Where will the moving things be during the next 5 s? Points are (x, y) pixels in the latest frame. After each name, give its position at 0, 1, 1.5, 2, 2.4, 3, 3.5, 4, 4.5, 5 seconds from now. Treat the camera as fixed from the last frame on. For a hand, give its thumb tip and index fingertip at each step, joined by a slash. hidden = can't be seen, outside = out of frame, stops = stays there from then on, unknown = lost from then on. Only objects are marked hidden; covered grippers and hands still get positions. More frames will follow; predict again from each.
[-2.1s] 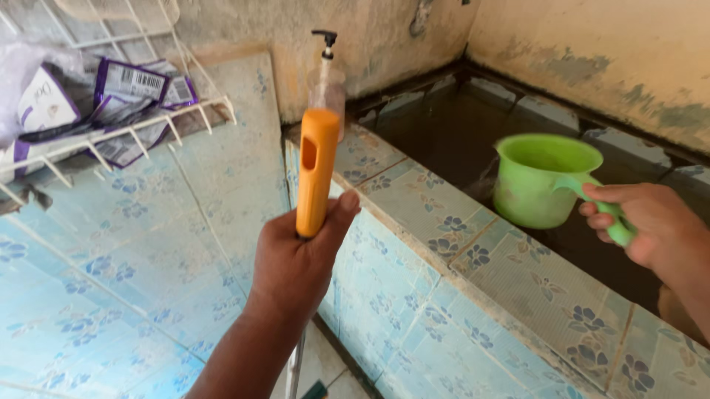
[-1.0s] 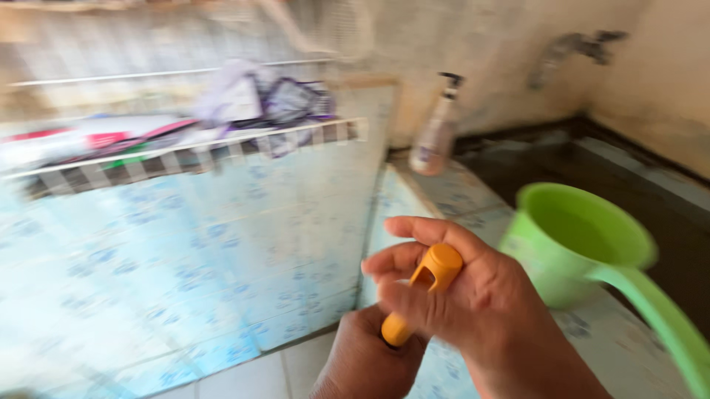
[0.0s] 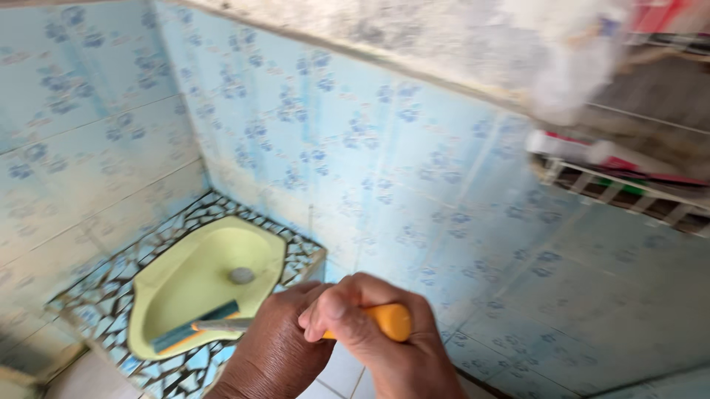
long floor brush with orange grip: (238, 325) outside outside outside outside outside outside outside outside outside
left hand: (326, 316)/(333, 312) (37, 279)/(48, 265) (63, 268)/(45, 285) (58, 300)/(43, 297) outside outside outside outside outside outside
right hand: (337, 292)/(326, 331) outside outside outside outside outside outside outside outside outside

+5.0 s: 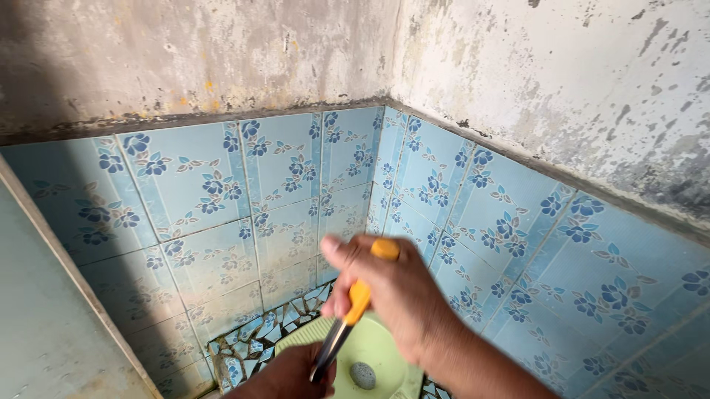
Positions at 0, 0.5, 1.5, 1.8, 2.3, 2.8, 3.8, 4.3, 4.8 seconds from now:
long floor brush with orange grip: (330, 349) (290, 298) (324, 345) (360, 348) (287, 313) (288, 343) (303, 309) (289, 321) (319, 341)
left hand: (328, 387)/(322, 381) (300, 303)/(295, 293) (331, 358)/(317, 363) (366, 380)/(352, 383) (296, 326)/(287, 313) (295, 358)/(289, 350) (310, 329)/(309, 316) (302, 341)/(295, 324) (324, 353)/(317, 349)
right hand: (331, 242)/(343, 285) (283, 255)/(292, 268) (342, 285)/(355, 316) (371, 249)/(387, 288) (295, 283)/(303, 300) (298, 328)/(310, 347) (301, 260)/(309, 273) (293, 322)/(306, 332) (329, 342)/(349, 348)

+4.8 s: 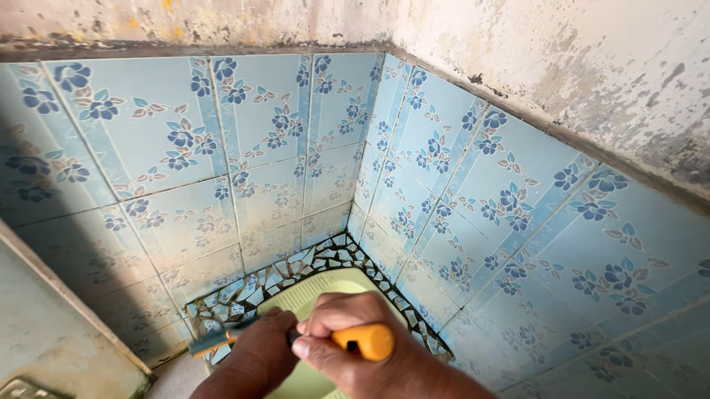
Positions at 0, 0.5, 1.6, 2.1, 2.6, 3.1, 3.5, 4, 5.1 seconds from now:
long floor brush with orange grip: (293, 334) (371, 369) (250, 302) (281, 335) (304, 351) (246, 292) (249, 314) (310, 378) (266, 300)
left hand: (301, 339)/(294, 334) outside/(356, 385) (273, 310)/(267, 302) (297, 344)/(284, 347) (320, 378)/(305, 374) (269, 300)/(265, 294) (267, 322)/(262, 317) (320, 371)/(309, 374) (284, 302)/(278, 296)
right hand: (299, 350)/(323, 356) (385, 343)/(406, 361) (240, 269)/(255, 279) (274, 266)/(295, 319) (311, 211)/(308, 265) (245, 263)/(257, 305) (248, 310)/(256, 341) (343, 378)/outside (272, 270)/(280, 298)

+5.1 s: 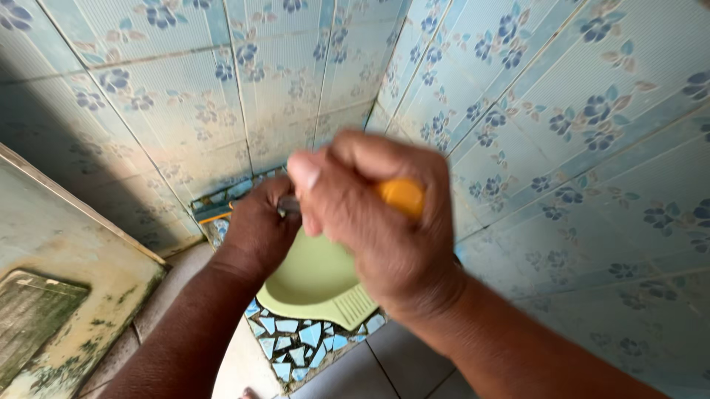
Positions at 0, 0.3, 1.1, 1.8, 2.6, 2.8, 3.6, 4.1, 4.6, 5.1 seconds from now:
long floor brush with orange grip: (288, 206) (307, 202) (410, 310) (270, 208) (363, 274) (404, 292) (235, 176) (254, 197) (362, 246) (346, 216)
left hand: (304, 209)/(297, 202) (310, 210)/(298, 207) (358, 300)/(356, 291) (282, 216)/(276, 213) (342, 279)/(329, 275) (376, 300)/(357, 293) (272, 177)/(269, 176) (290, 204)/(286, 209) (375, 250)/(357, 253) (359, 220)/(350, 220)
right hand: (311, 163)/(321, 207) (363, 131)/(377, 206) (580, 261)/(608, 337) (285, 204)/(316, 237) (455, 243)/(509, 304) (544, 243)/(621, 312) (204, 130)/(213, 140) (249, 151)/(263, 192) (392, 163)/(408, 225) (413, 71)/(430, 178)

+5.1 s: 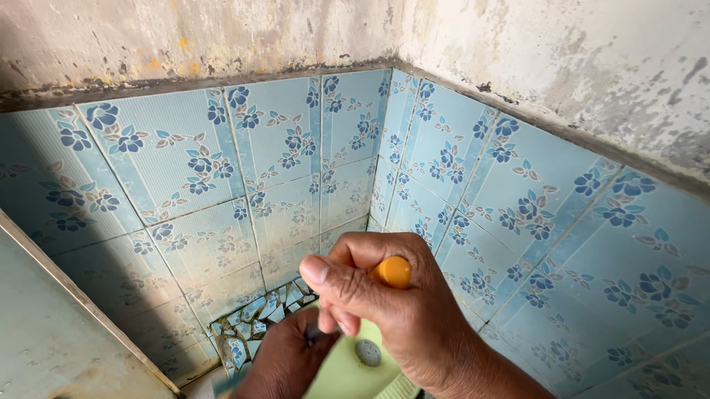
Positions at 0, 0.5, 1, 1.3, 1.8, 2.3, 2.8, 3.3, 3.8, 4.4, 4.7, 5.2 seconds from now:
long floor brush with orange grip: (316, 331) (257, 313) (282, 346) (322, 372) (349, 365) (252, 300) (264, 336) (336, 370) (377, 361) (270, 301) (276, 315) (326, 361)
left hand: (341, 331)/(335, 331) (281, 321)/(279, 316) (307, 347)/(300, 341) (343, 368)/(333, 364) (368, 371)/(358, 371) (281, 309)/(279, 310) (288, 338)/(281, 342) (344, 369)/(337, 367) (382, 384)/(365, 378) (288, 310)/(282, 300) (290, 325)/(283, 322) (334, 368)/(326, 371)
right hand: (313, 264)/(335, 310) (252, 306)/(271, 324) (288, 344)/(318, 366) (334, 349)/(365, 379) (338, 280)/(394, 329) (245, 288)/(279, 314) (266, 317)/(289, 342) (354, 340)/(391, 377) (389, 270)/(433, 321) (276, 258)/(293, 293) (280, 287)/(296, 317) (340, 325)/(377, 361)

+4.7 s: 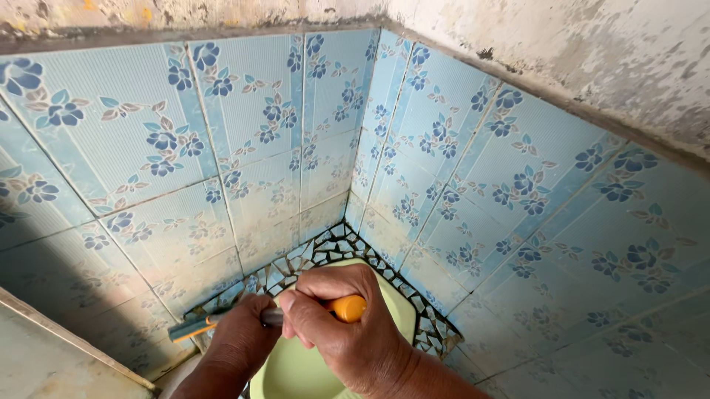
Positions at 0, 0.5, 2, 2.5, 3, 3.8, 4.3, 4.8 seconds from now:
long floor brush with orange grip: (272, 317) (340, 370) (276, 317) (366, 353) (360, 331) (284, 305) (394, 361) (408, 347)
left hand: (283, 318)/(274, 315) (338, 364)/(329, 366) (288, 320)/(276, 322) (360, 367)/(338, 371) (343, 341)/(328, 344) (303, 312)/(292, 299) (402, 358)/(379, 371) (414, 348)/(391, 347)
right hand: (286, 299)/(308, 334) (378, 354)/(426, 393) (299, 291)/(311, 329) (421, 298)/(445, 338) (512, 220)/(482, 283) (297, 285)/(322, 325) (427, 282)/(481, 320) (469, 261)/(535, 329)

